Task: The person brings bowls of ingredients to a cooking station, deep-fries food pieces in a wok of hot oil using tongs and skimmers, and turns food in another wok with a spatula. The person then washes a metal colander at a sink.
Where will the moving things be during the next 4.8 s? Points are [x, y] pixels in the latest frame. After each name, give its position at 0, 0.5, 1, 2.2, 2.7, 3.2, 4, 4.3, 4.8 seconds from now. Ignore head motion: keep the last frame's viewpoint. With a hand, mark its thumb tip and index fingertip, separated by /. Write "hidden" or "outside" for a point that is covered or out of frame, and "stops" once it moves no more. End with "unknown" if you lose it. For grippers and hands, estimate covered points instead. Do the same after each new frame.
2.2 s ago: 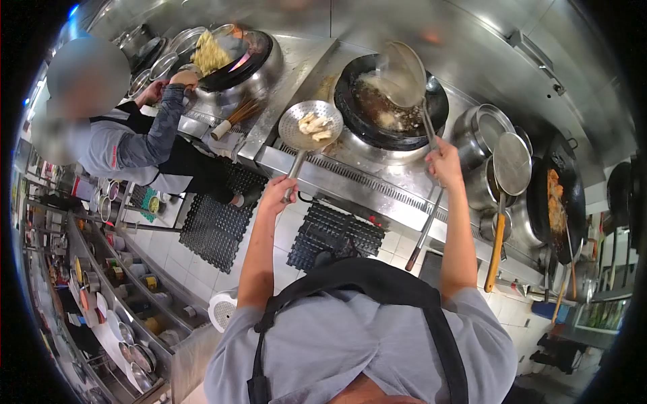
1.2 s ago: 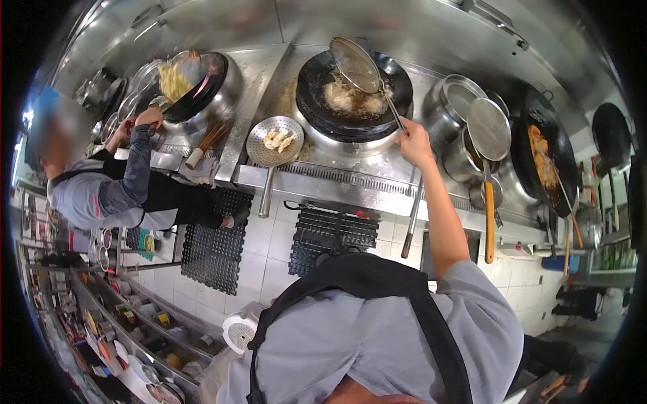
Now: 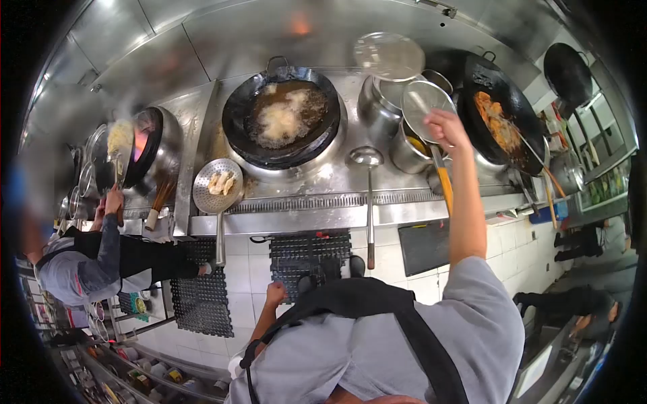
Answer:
mesh strainer with metal handle: [389, 57] [447, 70] [331, 63] [268, 110] [351, 91] [426, 119] stops
left hand: [285, 287]/[287, 289] [306, 289]/[303, 293] [334, 251]/[333, 233] [255, 307]/[258, 307] [281, 282]/[284, 281] [234, 280]/[237, 277] [270, 302]/[272, 302] [277, 294]/[280, 295] [413, 196]/[418, 203]
right hand: [430, 114]/[429, 115] [471, 93]/[472, 90] [408, 110]/[402, 98] [308, 154]/[307, 154] [389, 174]/[385, 166] [450, 196]/[448, 189] [374, 265]/[372, 263] [439, 217]/[436, 212] [454, 209]/[451, 217]

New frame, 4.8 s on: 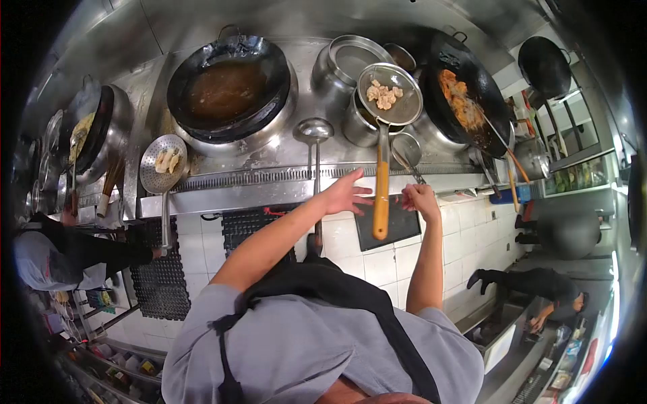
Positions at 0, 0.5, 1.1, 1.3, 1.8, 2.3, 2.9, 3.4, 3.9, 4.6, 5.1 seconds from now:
mesh strainer with metal handle: [389, 93] [379, 76] [136, 77] [125, 88] [119, 100] [121, 105] [154, 99] [359, 81] [394, 110] [357, 89] [138, 262]
mesh strainer with wooden handle: [389, 96] [378, 79] [139, 78] [130, 89] [127, 99] [131, 104] [164, 99] [351, 81] [387, 108] [385, 103] [385, 103]
steel oil pot: [363, 121] [377, 119] [336, 79] [312, 67] [282, 53] [279, 48] [291, 43] [372, 120] [363, 134] stops
left hand: [361, 171]/[367, 178] [361, 177]/[359, 160] [138, 228]/[137, 198] [130, 231]/[130, 205] [123, 234]/[125, 211] [127, 232]/[129, 211] [158, 235]/[157, 212] [331, 202]/[336, 182] [400, 199]/[395, 192] [231, 306]/[232, 308] [247, 343]/[247, 340]
right hand: [407, 186]/[404, 194] [393, 124]/[395, 127] [371, 62]/[376, 61] [337, 36]/[338, 31] [280, 26]/[277, 23] [262, 20]/[262, 20] [304, 15]/[305, 11] [399, 126]/[404, 129] [393, 182]/[392, 186] [405, 190]/[409, 173] [206, 267]/[200, 253]

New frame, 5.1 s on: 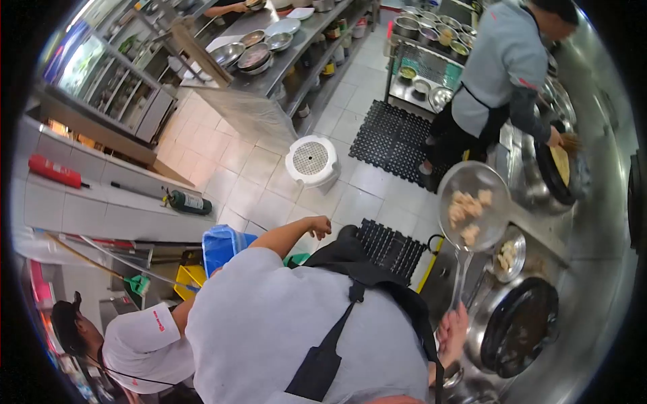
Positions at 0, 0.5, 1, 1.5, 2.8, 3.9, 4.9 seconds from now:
mesh strainer with metal handle: [473, 206] [284, 34] [216, 36] [277, 28] outside stops
steel bowl for chicken wings: [254, 57] [254, 57] [254, 57] [255, 62] [477, 318] [486, 303] [498, 298]
steel bowl of diced meat: [257, 66] [257, 66] [257, 66] [253, 68] [478, 328] [493, 328] [523, 309]
metal tongs: hidden hidden hidden hidden outside outside [500, 338]
left hand: [329, 234]/[330, 233] [272, 136]/[273, 134] [246, 78]/[246, 77] [249, 74]/[250, 74] [465, 300]/[465, 298] [477, 290]/[479, 289] [492, 278]/[494, 274]
right hand: [454, 312]/[459, 301] [314, 77]/[312, 74] [244, 56]/[242, 50] [300, 63]/[299, 62] outside outside [481, 363]/[486, 362]

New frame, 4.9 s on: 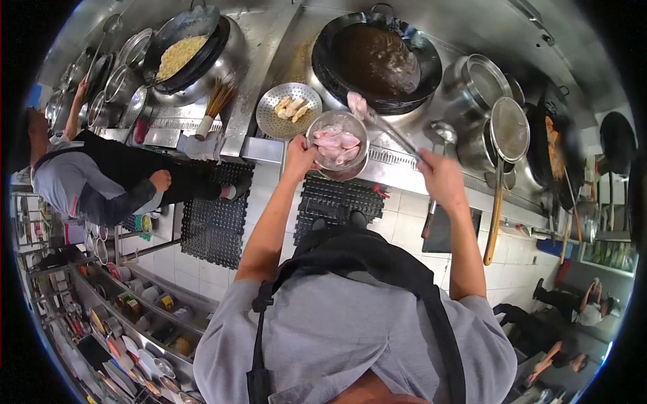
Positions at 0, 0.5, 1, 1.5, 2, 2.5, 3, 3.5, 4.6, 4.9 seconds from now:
steel bowl for chicken wings: [337, 140] [338, 137] [326, 117] [325, 116] [318, 111] [328, 115] [331, 104] [334, 104] [339, 90] [339, 88]
metal tongs: [389, 129] [411, 83] [377, 114] [407, 82] [359, 122] [412, 92] [369, 110] [409, 62] [389, 104] [419, 109]
left hand: [315, 149]/[310, 149] [316, 150]/[312, 149] [308, 127]/[304, 126] [309, 128]/[306, 126] [306, 122]/[302, 122] [313, 128]/[310, 127] [314, 116]/[309, 118] [315, 116]/[312, 117] [310, 107]/[309, 106] [300, 107]/[299, 98]
right hand: [423, 164]/[423, 151] [436, 108]/[438, 104] [416, 138]/[412, 124] [432, 105]/[432, 97] [400, 145]/[397, 131] [436, 112]/[437, 104] [405, 130]/[403, 116] [428, 79]/[431, 73] [420, 120]/[415, 108] [439, 141]/[440, 138]

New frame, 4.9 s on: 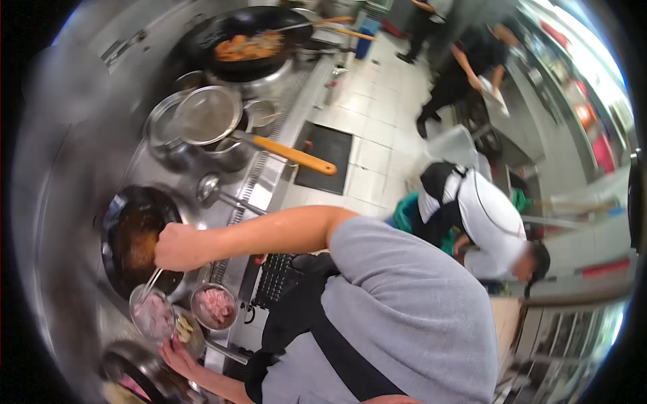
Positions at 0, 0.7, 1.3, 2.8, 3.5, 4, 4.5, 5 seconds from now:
steel bowl for chicken wings: [153, 312] [155, 315] [155, 319] [186, 335] [256, 333] [243, 327] [216, 310] [181, 333]
steel bowl of diced meat: [214, 306] [214, 306] [214, 306] [214, 306] [214, 306] [239, 325] [220, 299] [184, 320]
metal tongs: [151, 285] [140, 216] [158, 299] [143, 281] [198, 283] [218, 299] [194, 283] [149, 283]
left hand: [171, 339]/[164, 337] [170, 338]/[168, 339] [164, 335]/[165, 340] [200, 351]/[200, 351] [269, 346]/[270, 348] [253, 345]/[255, 346] [222, 322]/[225, 320] [191, 344]/[193, 342]
right hand: [177, 262]/[176, 258] [155, 201]/[154, 195] [161, 265]/[153, 271] [155, 262]/[150, 257] [211, 270]/[208, 262] [221, 275]/[216, 275] [200, 266]/[195, 260] [162, 261]/[157, 257]

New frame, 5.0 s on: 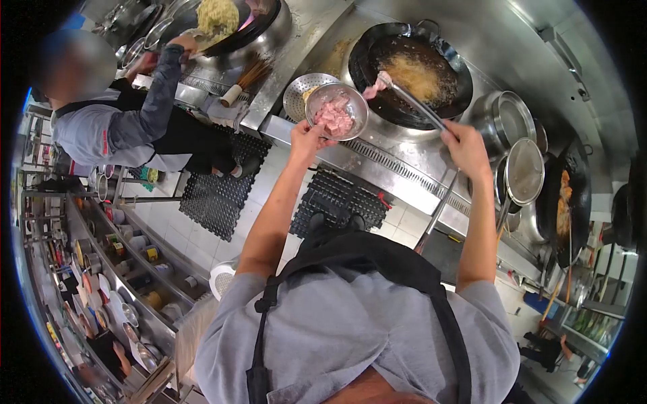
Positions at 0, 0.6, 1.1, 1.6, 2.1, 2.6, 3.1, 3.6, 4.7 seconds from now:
steel bowl for chicken wings: [337, 114] [350, 118] [354, 93] [363, 67] [382, 60] [383, 47] [390, 42] [394, 37] [437, 64]
steel bowl of diced meat: [337, 111] [354, 114] [353, 93] [359, 69] [375, 63] [375, 50] [382, 45] [386, 40] [430, 66]
metal tongs: [417, 105] [388, 124] [411, 77] [403, 80] [435, 50] [429, 56] [424, 45] [423, 52] [468, 98]
left hand: [324, 123]/[324, 125] [328, 117]/[321, 123] [335, 95]/[334, 98] [345, 71]/[341, 74] [363, 61]/[360, 64] [368, 45]/[365, 49] [376, 36]/[367, 39] [382, 33]/[375, 35] [425, 59]/[421, 58]
right hand: [445, 135]/[444, 126] [426, 148]/[429, 128] [429, 95]/[432, 88] [434, 104]/[432, 93] [454, 72]/[456, 67] [454, 80]/[453, 79] [445, 61]/[445, 55] [444, 68]/[445, 68] [486, 123]/[486, 119]

